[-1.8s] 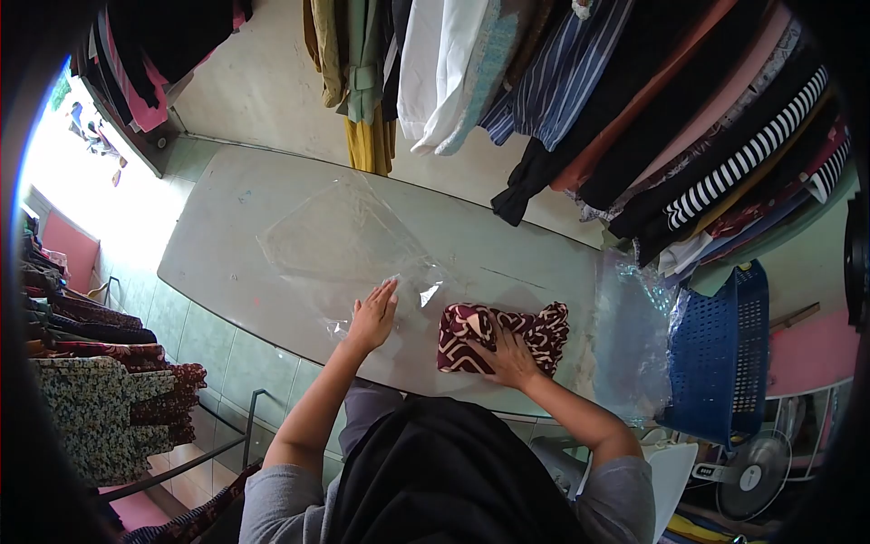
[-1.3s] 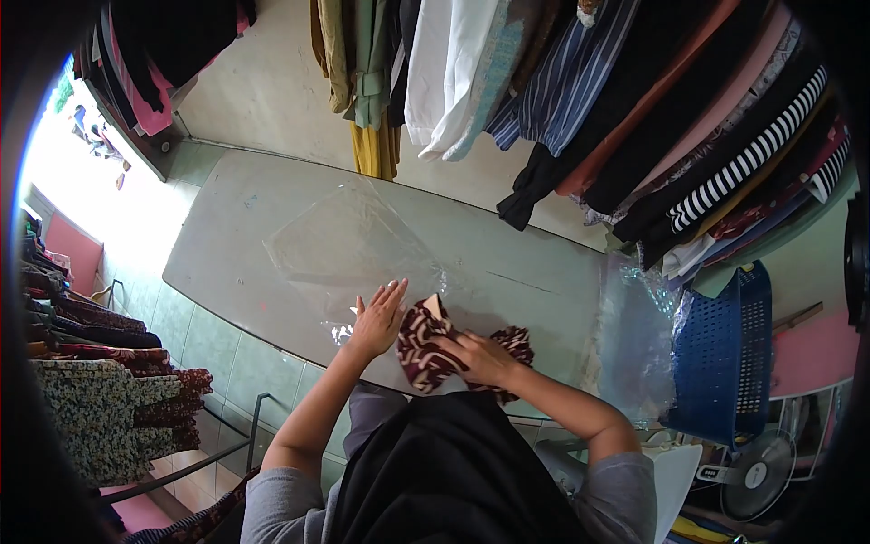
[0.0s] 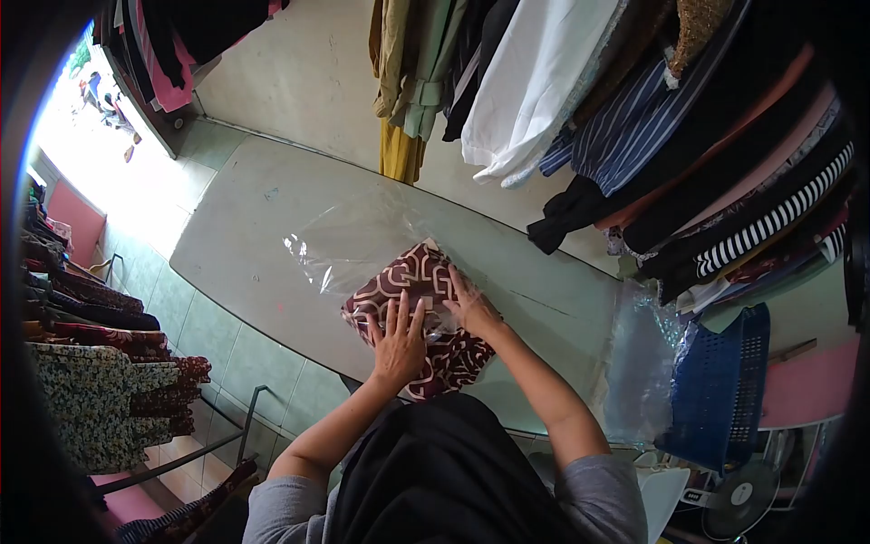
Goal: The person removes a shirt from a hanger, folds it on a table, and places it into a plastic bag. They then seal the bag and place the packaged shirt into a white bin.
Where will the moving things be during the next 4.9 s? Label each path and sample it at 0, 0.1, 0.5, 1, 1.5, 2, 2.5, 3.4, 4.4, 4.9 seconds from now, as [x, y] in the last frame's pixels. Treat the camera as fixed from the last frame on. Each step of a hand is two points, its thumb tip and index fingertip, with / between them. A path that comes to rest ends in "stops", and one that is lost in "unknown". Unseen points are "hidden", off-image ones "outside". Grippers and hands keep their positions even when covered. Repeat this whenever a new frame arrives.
maroon and cream patterned shirt: [421, 317] [422, 319] [429, 330] [435, 330] [452, 321] [448, 330] [448, 329] [467, 296] [476, 305] [479, 309]
clear plastic bag: [374, 262] [379, 263] [416, 276] [423, 282] [454, 286] [444, 288] [445, 288] [468, 290] [472, 319] [476, 323]
left hand: [422, 338]/[423, 303] [418, 342]/[422, 310] [395, 353]/[409, 323] [392, 348]/[385, 327] [391, 325]/[391, 301] [389, 345]/[382, 321] [388, 341]/[386, 321] [390, 335]/[389, 332] [380, 386]/[374, 382] [470, 325]/[455, 289]
right hand: [445, 304]/[453, 263] [458, 307]/[468, 268] [481, 358]/[498, 330] [495, 324]/[495, 319] [514, 330]/[516, 329] [508, 342]/[514, 328] [505, 328]/[511, 321] [513, 360]/[512, 363] [516, 411]/[526, 414] [484, 299]/[498, 268]

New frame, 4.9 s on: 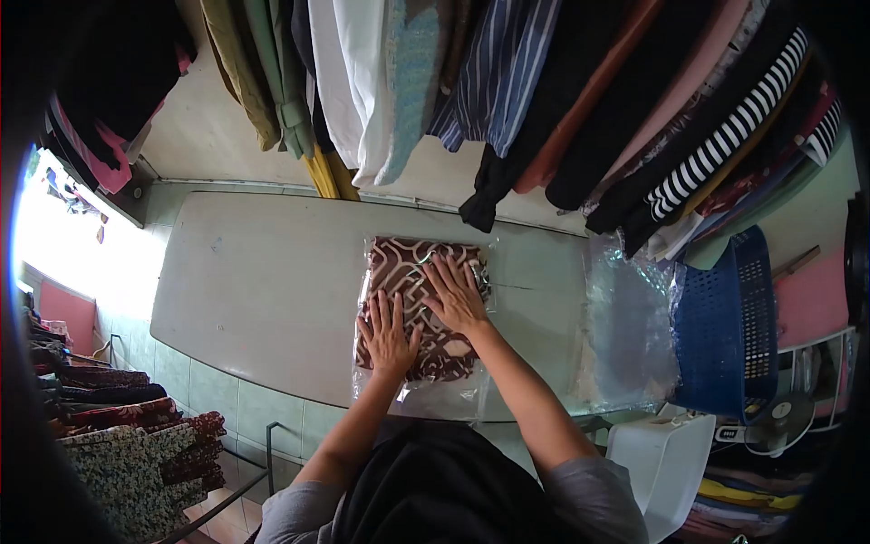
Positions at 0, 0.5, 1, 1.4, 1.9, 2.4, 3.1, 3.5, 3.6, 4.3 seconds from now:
maroon and cream patterned shirt: [423, 309] [425, 299] [415, 306] [424, 346] [423, 347] [431, 335] [452, 309] stops
clear plastic bag: [423, 324] [412, 312] [400, 297] [422, 330] [421, 331] [432, 313] [451, 323] [449, 309] stops
left hand: [419, 326]/[394, 294] [398, 333]/[391, 291] [416, 342]/[382, 313] [402, 365]/[397, 321] [367, 298]/[343, 283] [362, 277]/[362, 274] [376, 378]/[393, 373] [377, 360]/[376, 363] [376, 358]/[371, 364] [407, 383]/[417, 359]
right hand: [426, 298]/[431, 262] [468, 273]/[484, 264] [449, 310]/[456, 285] [461, 385]/[478, 355] [482, 283]/[501, 270] [498, 294]/[502, 287] [495, 395]/[492, 382] [502, 363]/[502, 367] [502, 361]/[504, 361] [452, 389]/[449, 360]

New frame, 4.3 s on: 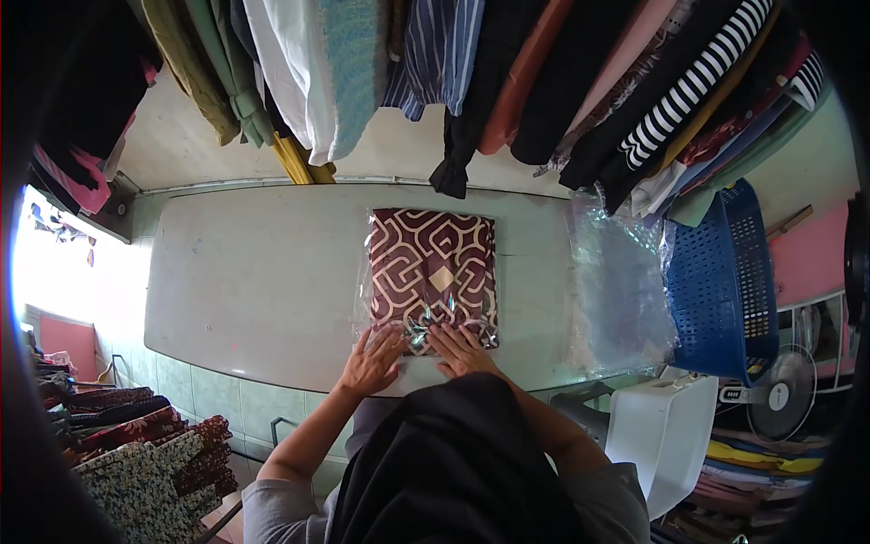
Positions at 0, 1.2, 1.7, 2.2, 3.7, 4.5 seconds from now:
maroon and cream patterned shirt: [432, 280] [432, 317] [432, 316] [438, 320] [692, 496] [655, 463]
clear plastic bag: [430, 282] [431, 317] [430, 316] [437, 318] [693, 494] [655, 462]
left hand: [393, 363]/[400, 337] [365, 255]/[355, 249] [367, 256]/[347, 250] [395, 290]/[392, 281] [704, 469]/[705, 464] [667, 441]/[666, 437]
right hand: [440, 365]/[433, 335] [492, 250]/[499, 249] [496, 247]/[512, 246] [475, 288]/[485, 275] [686, 522]/[689, 518] [659, 478]/[657, 477]

